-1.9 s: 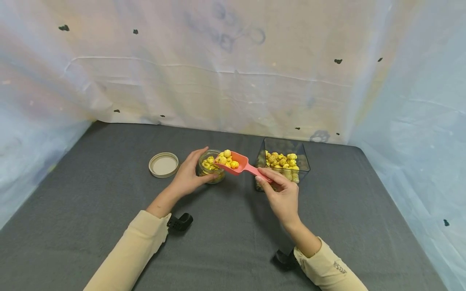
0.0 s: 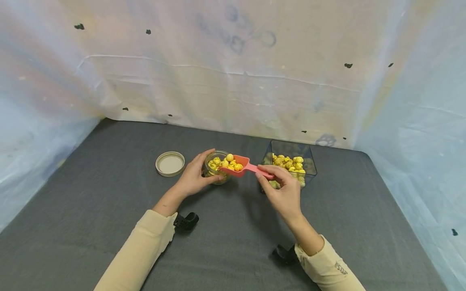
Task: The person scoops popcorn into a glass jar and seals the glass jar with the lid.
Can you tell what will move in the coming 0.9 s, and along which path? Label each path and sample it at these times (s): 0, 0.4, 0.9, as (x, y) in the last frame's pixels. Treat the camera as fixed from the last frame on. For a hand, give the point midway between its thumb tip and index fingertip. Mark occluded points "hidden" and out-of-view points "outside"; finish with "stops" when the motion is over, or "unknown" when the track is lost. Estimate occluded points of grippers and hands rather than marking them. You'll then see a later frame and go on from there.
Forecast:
scoopful of yellow popcorn: (231, 163) (232, 163) (218, 162)

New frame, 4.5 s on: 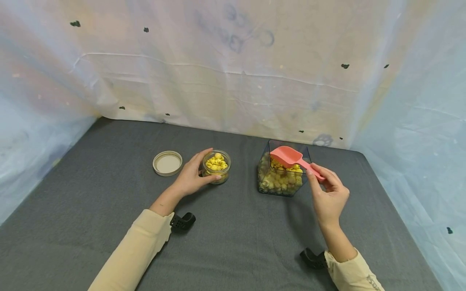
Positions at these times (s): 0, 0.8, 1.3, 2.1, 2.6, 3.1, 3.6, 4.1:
pink plastic scoop: (296, 158) (292, 163) (291, 164) (290, 165) (288, 170) stops
right hand: (309, 169) (306, 170) (306, 168) (312, 163) (313, 160) (315, 156) (310, 154) (288, 155)

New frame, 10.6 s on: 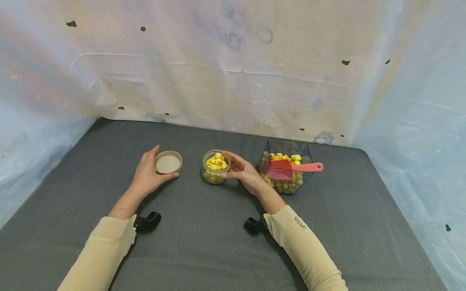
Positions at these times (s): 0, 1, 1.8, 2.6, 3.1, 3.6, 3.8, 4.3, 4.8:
round beige jar lid: (167, 162) (168, 161) (176, 159) (187, 158) (189, 156) (189, 154) stops
left hand: (163, 160) (162, 161) (171, 160) (183, 159) (183, 154) (185, 155) (187, 154) (188, 152) (189, 149)

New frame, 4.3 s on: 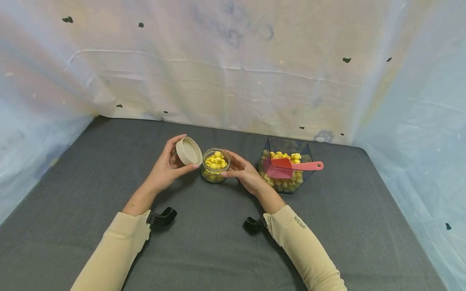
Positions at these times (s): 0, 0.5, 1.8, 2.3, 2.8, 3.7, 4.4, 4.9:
round beige jar lid: (189, 152) (190, 150) (202, 148) (208, 150) (212, 153) (215, 156) stops
left hand: (187, 150) (188, 148) (199, 149) (204, 151) (208, 153) (210, 156) unknown

